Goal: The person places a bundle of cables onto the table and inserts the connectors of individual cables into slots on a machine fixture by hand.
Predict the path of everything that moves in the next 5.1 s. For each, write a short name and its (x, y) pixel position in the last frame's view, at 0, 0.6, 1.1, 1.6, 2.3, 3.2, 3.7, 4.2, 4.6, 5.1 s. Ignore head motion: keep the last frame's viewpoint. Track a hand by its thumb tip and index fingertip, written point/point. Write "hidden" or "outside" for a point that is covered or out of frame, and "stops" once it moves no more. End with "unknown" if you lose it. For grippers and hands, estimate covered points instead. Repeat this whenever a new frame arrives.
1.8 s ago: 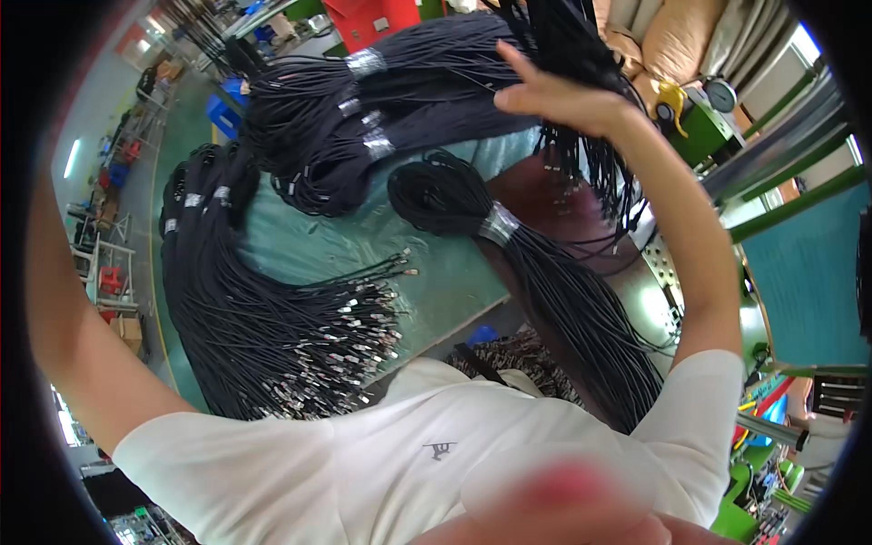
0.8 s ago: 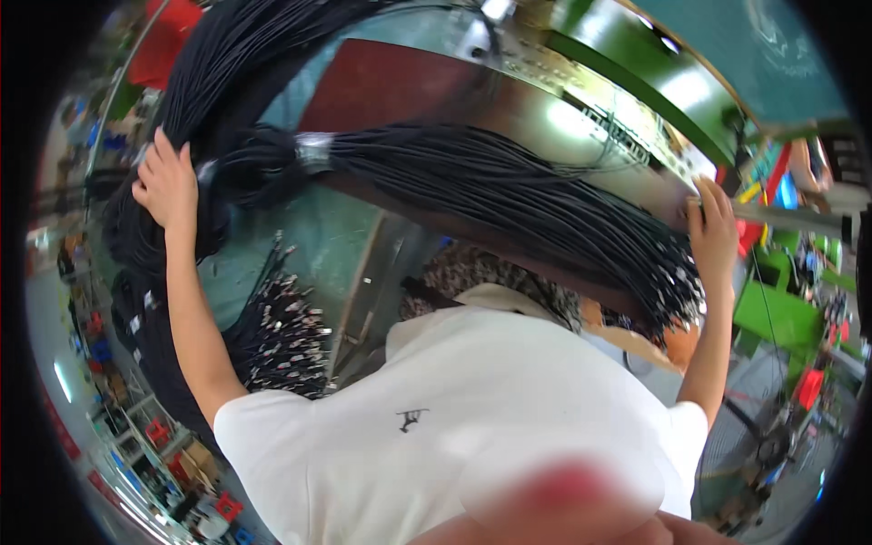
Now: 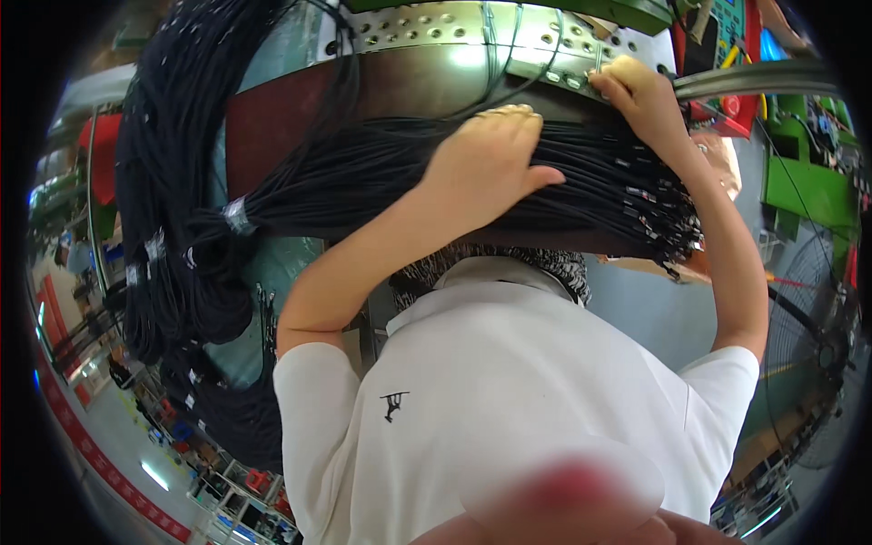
small bunch of black cables: hidden hidden (684, 215) (543, 159) (498, 146) (487, 143) (498, 196) (528, 199) (498, 224) (589, 161)
slotted metal fixture bar: (559, 71) (569, 80) (584, 90) (584, 90) (564, 95) (516, 110) (538, 112) (545, 112) (561, 113) (552, 112)
left hand: (550, 174)/(539, 116) (512, 151)/(508, 134) (690, 232)/(664, 237) (568, 179)/(560, 177) (512, 144)/(540, 157) (511, 149)/(534, 173) (484, 130)/(534, 138) (539, 145)/(575, 190) (436, 78)/(526, 79) (589, 209)/(602, 242)
right hand: (587, 78)/(600, 76) (617, 97)/(628, 91) (738, 257)/(748, 250) (563, 134)/(536, 143) (584, 112)/(584, 87) (550, 135)/(535, 121) (577, 115)/(572, 104) (572, 125)/(570, 113) (609, 122)/(607, 112) (610, 108)/(612, 96)

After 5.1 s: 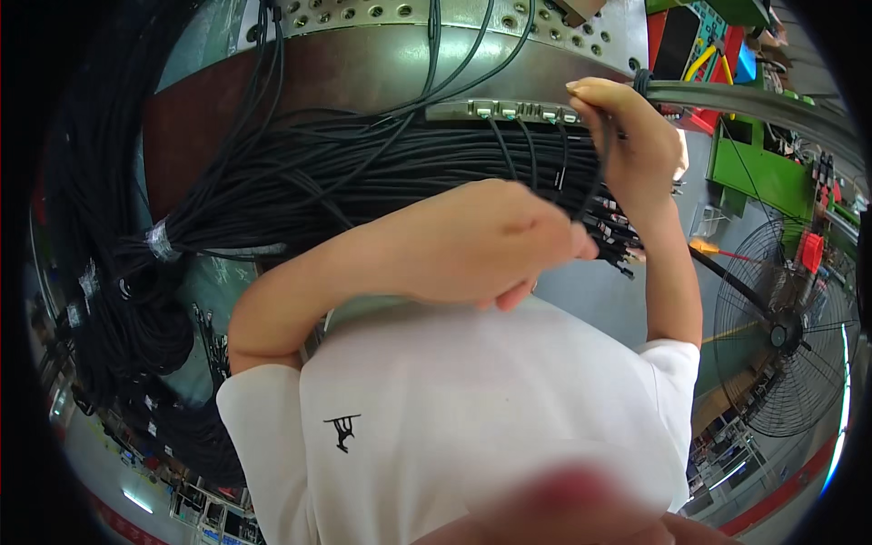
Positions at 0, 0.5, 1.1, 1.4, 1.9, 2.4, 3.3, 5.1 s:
small bunch of black cables: (436, 89) (434, 83) (482, 64) (325, 148) (297, 80) (141, 90) (211, 145) outside
small bunch of black cables: (565, 184) (523, 220) (523, 220) (523, 220) (508, 214) (511, 208) (524, 199) (546, 180)
slotted metal fixture bar: (518, 112) (518, 112) (518, 112) (518, 112) (491, 106) (495, 103) (499, 106) (519, 101)
slotted metal fixture bar: hidden hidden outside outside (478, 15) stops
black branched plastic sprue: hidden hidden hidden (532, 11) (464, 34) stops
left hand: (557, 234)/(565, 260) outside outside/(556, 9) (312, 15)/(292, 56) outside/(246, 4) unknown
right hand: (581, 105)/(586, 93) (579, 114)/(566, 93) outside outside (539, 115)/(532, 91) (536, 114)/(531, 93) (536, 117)/(532, 95) (540, 115)/(541, 89)

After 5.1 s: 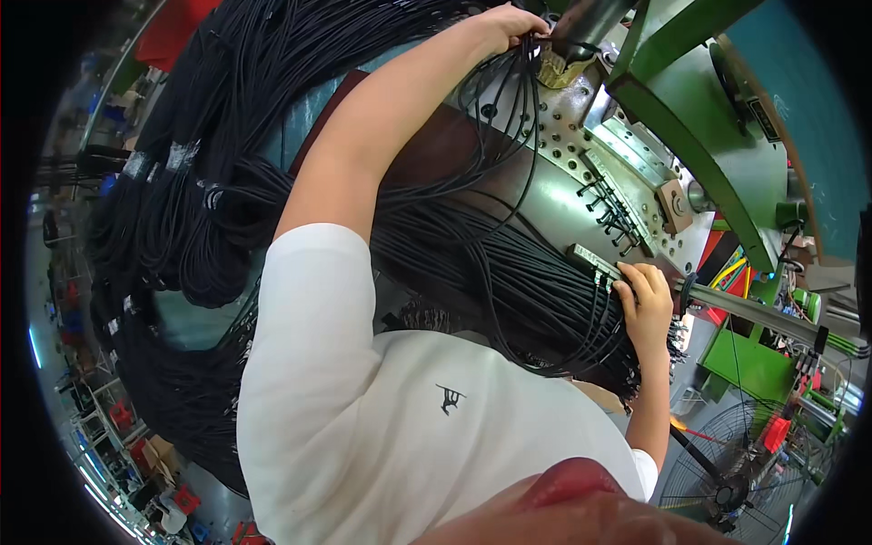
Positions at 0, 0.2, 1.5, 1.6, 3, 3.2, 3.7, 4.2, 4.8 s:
small bunch of black cables: (504, 95) (482, 101) (414, 91) stops
small bunch of black cables: (599, 327) (597, 331) (639, 287) (639, 286) (617, 230) (620, 236) stops
slotted metal fixture bar: (602, 266) (598, 265) (629, 168) (629, 168) (631, 159) (635, 158) (621, 152) hidden hidden
left hand: (552, 31)/(543, 40) outside/(527, 9) (641, 241)/(636, 263) (641, 253)/(635, 275) (620, 128)/(625, 112) (621, 131)/(617, 110) (390, 321)/(395, 299) (405, 280)/(408, 265) (415, 335)/(416, 315)
right hand: (617, 283)/(625, 266) (617, 283)/(622, 268) (651, 185)/(648, 171) (653, 180)/(647, 167) (662, 170)/(676, 161) (666, 174)/(680, 163) (624, 404)/(636, 397) (583, 372)/(596, 361) (568, 402)/(578, 389)

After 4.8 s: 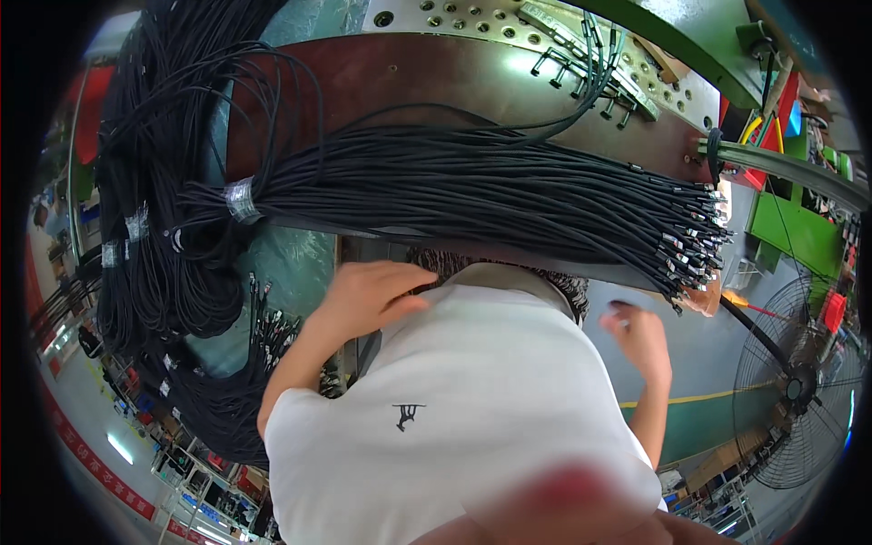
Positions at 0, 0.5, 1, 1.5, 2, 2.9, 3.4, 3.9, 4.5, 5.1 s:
taped bundle of black cables with metal plugs: (456, 184) (460, 165) (497, 167) (467, 156) stops
small bunch of black cables: hidden hidden hidden hidden hidden (698, 236) (631, 203) (593, 185) (586, 178) (585, 170)
slotted metal fixture bar: (589, 57) (589, 57) (589, 57) (589, 57) (589, 57) (603, 108) (622, 127) (607, 129) (584, 120) (586, 118)
black branched plastic sprue: (583, 79) (583, 79) (583, 79) (640, 117) hidden hidden hidden hidden hidden hidden
left hand: (411, 285)/(408, 261) (247, 148)/(223, 127) (254, 125)/(248, 118) (612, 233)/(614, 154) (566, 170)/(570, 145) (694, 257)/(679, 274) (635, 222)/(638, 233) (595, 193)/(607, 216) (598, 181)/(613, 208) (599, 169)/(614, 197)
right hand: (615, 309)/(624, 291) (633, 248)/(667, 164) (620, 249)/(652, 173) (651, 140)/(661, 117) (767, 268)/(771, 251) (630, 113)/(620, 95) (693, 156)/(649, 156) (636, 142)/(641, 123) (592, 133)/(609, 126) (594, 131)/(613, 125)

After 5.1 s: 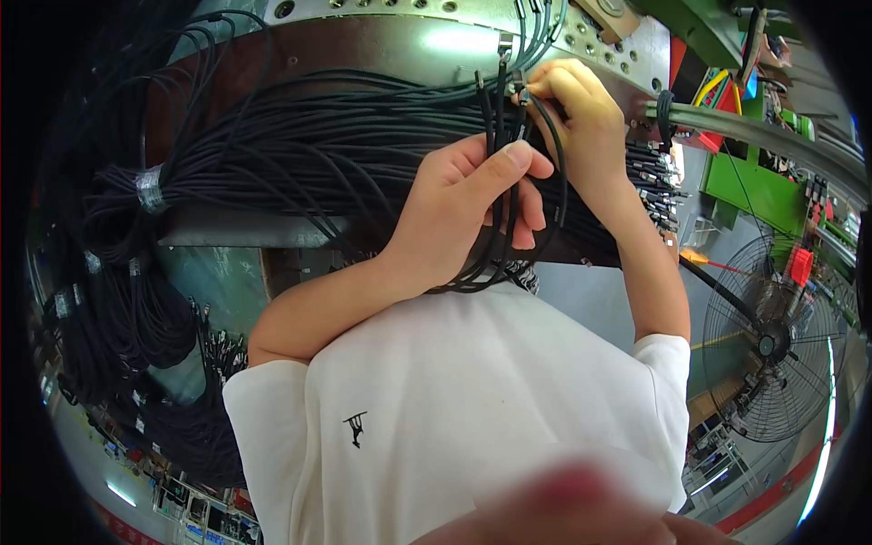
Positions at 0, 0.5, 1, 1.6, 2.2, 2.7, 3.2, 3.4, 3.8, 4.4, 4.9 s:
small bunch of black cables: (525, 57) (525, 57) (525, 57) (525, 57) (525, 57) (525, 57) (525, 57) (525, 57) (525, 57) (527, 50) (530, 28)
small bunch of black cables: (507, 143) (509, 144) (515, 154) (531, 164) (556, 177) (575, 185) (576, 188) (591, 174) (588, 178) (564, 186) (564, 186)
slotted metal fixture bar: (507, 84) (512, 86) (518, 89) (506, 82) (519, 87) (544, 95) stops
left hand: (519, 141)/(542, 170) (523, 145)/(547, 173) (530, 160)/(546, 185) (546, 167)/(548, 208) (539, 104)/(570, 108) (558, 124)/(573, 168) (566, 158)/(546, 197) (578, 187)/(557, 237) (569, 216)/(568, 185) outside outside/(587, 9)
right hand: (517, 98)/(539, 90) (520, 96)/(525, 85) (566, 103)/(562, 93) (545, 102)/(546, 92) (580, 119)/(584, 110) (610, 121)/(595, 92) (616, 137)/(616, 109) (619, 128)/(619, 99) (603, 125)/(598, 110) (612, 96)/(596, 64) outside

